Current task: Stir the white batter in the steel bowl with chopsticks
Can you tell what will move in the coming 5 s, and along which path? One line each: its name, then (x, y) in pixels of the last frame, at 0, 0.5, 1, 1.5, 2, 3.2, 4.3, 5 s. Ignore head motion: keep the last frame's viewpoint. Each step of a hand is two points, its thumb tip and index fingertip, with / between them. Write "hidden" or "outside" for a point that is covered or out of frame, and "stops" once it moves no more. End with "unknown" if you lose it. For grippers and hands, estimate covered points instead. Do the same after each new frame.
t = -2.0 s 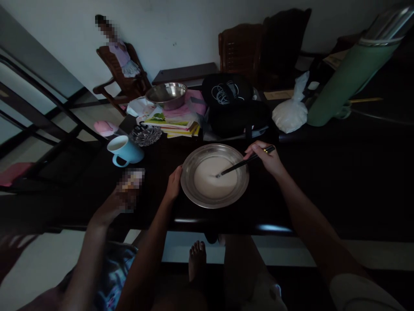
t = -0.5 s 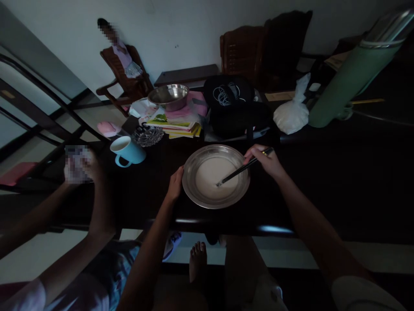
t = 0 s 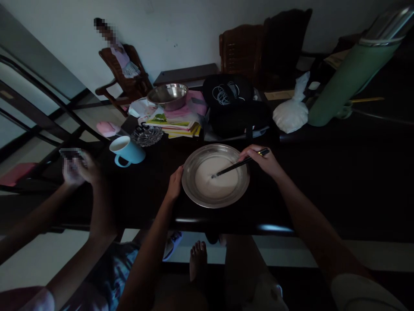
pair of black chopsticks: (241, 163) (249, 161) (242, 166) (244, 161) (244, 166) (244, 162) stops
left hand: (182, 165)/(191, 165) (182, 166)/(191, 165) (182, 165)/(191, 165) (182, 165)/(190, 165) (182, 165)/(191, 166) (182, 166)/(190, 164) (179, 170)/(189, 167) (189, 154)/(197, 155)

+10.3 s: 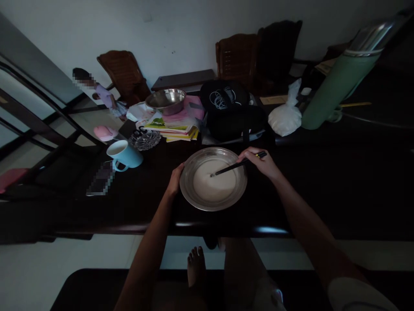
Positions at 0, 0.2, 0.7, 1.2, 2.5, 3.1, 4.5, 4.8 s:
pair of black chopsticks: (239, 164) (244, 169) (239, 163) (247, 167) (246, 164) (243, 163) (247, 166) (247, 165)

